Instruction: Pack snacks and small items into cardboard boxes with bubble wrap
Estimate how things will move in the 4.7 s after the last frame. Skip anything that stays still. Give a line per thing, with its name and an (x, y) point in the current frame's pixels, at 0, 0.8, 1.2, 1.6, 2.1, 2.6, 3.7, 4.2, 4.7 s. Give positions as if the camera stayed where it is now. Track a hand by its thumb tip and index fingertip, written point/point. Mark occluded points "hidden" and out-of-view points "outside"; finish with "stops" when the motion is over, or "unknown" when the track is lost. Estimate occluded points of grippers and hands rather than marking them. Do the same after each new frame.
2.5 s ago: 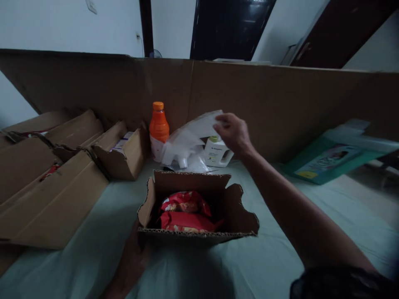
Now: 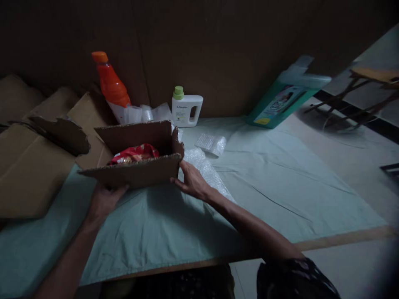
short bubble wrap sheet: (211, 145) (213, 143) (235, 192) (146, 252) (169, 246) (204, 200) (206, 164) stops
long bubble wrap sheet: (209, 172) (209, 172) (209, 172) (209, 172) (207, 181) (276, 196) (212, 212) stops
left hand: (128, 181)/(116, 171) (163, 231)/(163, 215) (185, 228)/(176, 199) (144, 240)/(142, 219) (164, 248)/(157, 210) (203, 184)/(194, 170) (191, 200)/(205, 200) (193, 174)/(194, 176) (195, 172)/(194, 173)
right hand: (170, 179)/(169, 160) (218, 149)/(215, 145) (235, 173)/(227, 174) (215, 190)/(212, 188) (211, 171)/(213, 175) (283, 185)/(279, 173) (244, 231)/(229, 215) (225, 267)/(220, 243) (230, 250)/(219, 247)

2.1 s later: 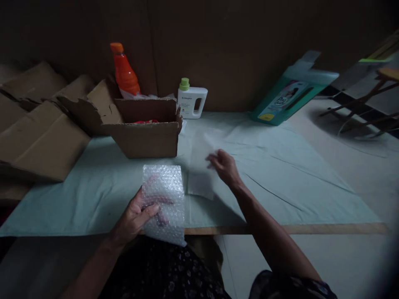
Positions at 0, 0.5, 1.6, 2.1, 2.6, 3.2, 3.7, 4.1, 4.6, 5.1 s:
short bubble wrap sheet: (164, 202) (200, 181) (205, 152) stops
long bubble wrap sheet: (203, 164) (261, 172) (206, 192) (206, 192) (207, 191) (207, 193) (208, 184) (208, 176) stops
left hand: (160, 206)/(157, 182) (200, 168)/(194, 157) (188, 182)/(201, 183) (192, 161)/(193, 163) (194, 159)/(194, 160) (195, 162)/(193, 163) (198, 165)/(199, 164) (193, 176)/(195, 162) (190, 185)/(201, 172) (195, 191)/(206, 169)
right hand: (208, 156)/(210, 161) (267, 164)/(266, 156) (233, 211)/(221, 196) (213, 236)/(210, 217) (218, 224)/(209, 221) (220, 222)/(210, 221) (220, 192)/(219, 198) (218, 174)/(215, 168) (209, 184)/(207, 187) (211, 179)/(214, 185)

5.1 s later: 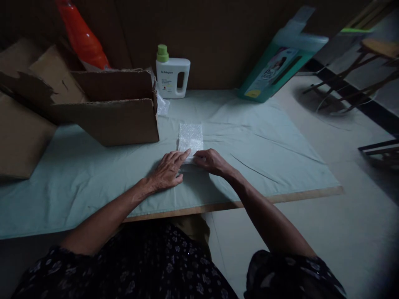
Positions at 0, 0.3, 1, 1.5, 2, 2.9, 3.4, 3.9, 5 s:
cardboard box with red snack bags: (112, 110) (112, 110) (112, 110) (112, 110) (112, 110) (112, 110) (115, 103) (109, 102) (166, 138)
short bubble wrap sheet: (191, 135) (192, 135) (191, 148) (189, 158) (190, 155) hidden hidden hidden hidden
long bubble wrap sheet: (191, 156) (194, 157) (190, 168) (187, 174) (187, 163) (157, 170) (120, 71) hidden (79, 118)
left hand: (180, 173)/(191, 150) (180, 167)/(195, 150) (176, 167)/(180, 158) (179, 177)/(185, 172) (175, 168)/(173, 160) (153, 168)/(152, 164) (95, 121)/(107, 114) (95, 118)/(103, 107) (139, 175)/(132, 156)
right hand: (196, 159)/(199, 165) (196, 156)/(201, 161) (199, 172)/(199, 165) (196, 177)/(191, 175) (191, 169)/(187, 166) (171, 170)/(171, 168) (144, 75)/(149, 77) (139, 107)/(139, 106) (189, 149)/(192, 150)

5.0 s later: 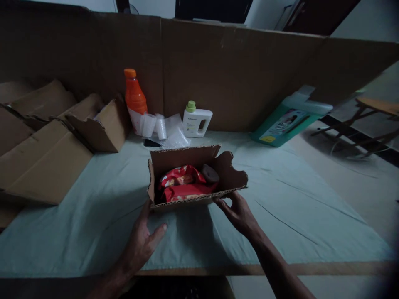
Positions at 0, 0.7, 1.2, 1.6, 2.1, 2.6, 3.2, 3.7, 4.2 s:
cardboard box with red snack bags: (192, 180) (174, 179) (110, 180) (107, 175) (87, 169) (119, 175) (291, 183) (324, 180) (338, 155)
left hand: (164, 220)/(157, 195) (154, 244)/(143, 214) (111, 243)/(90, 229) (112, 237)/(90, 224) (103, 220)/(79, 210) (122, 220)/(111, 204) (234, 171)/(236, 162) (263, 177)/(258, 157) (212, 214)/(224, 199)
right hand: (216, 196)/(217, 196) (192, 185)/(193, 175) (134, 174)/(137, 160) (129, 168)/(132, 155) (111, 159)/(115, 146) (157, 175)/(161, 163) (282, 233)/(316, 211) (303, 209)/(348, 197) (297, 173)/(350, 172)

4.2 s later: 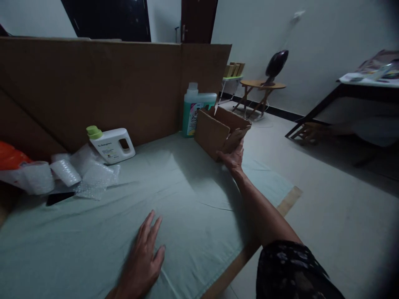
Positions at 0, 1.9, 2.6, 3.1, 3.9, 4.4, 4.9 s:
cardboard box with white and purple packs: hidden hidden (61, 236) (97, 228) (91, 229) (70, 234) (40, 240)
bubble wrap strip: (100, 178) (100, 178) (100, 178) (100, 178) (99, 170) (147, 170) (138, 180)

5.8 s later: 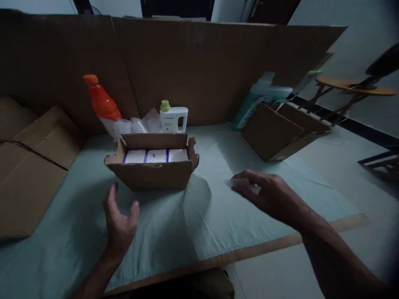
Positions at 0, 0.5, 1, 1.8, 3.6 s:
cardboard box with white and purple packs: (155, 163) (155, 163) (157, 161) (156, 154) (156, 154)
bubble wrap strip: (215, 183) (157, 237) (157, 213) (157, 213) (152, 137)
left hand: (139, 197)/(119, 181) (137, 225)/(138, 222) (138, 180)/(133, 171) (117, 224)/(117, 211) (109, 133)/(111, 133)
right hand: (232, 183)/(233, 186) (193, 204)/(197, 200) (178, 177)/(181, 170) (206, 202)/(203, 195) (192, 133)/(191, 137)

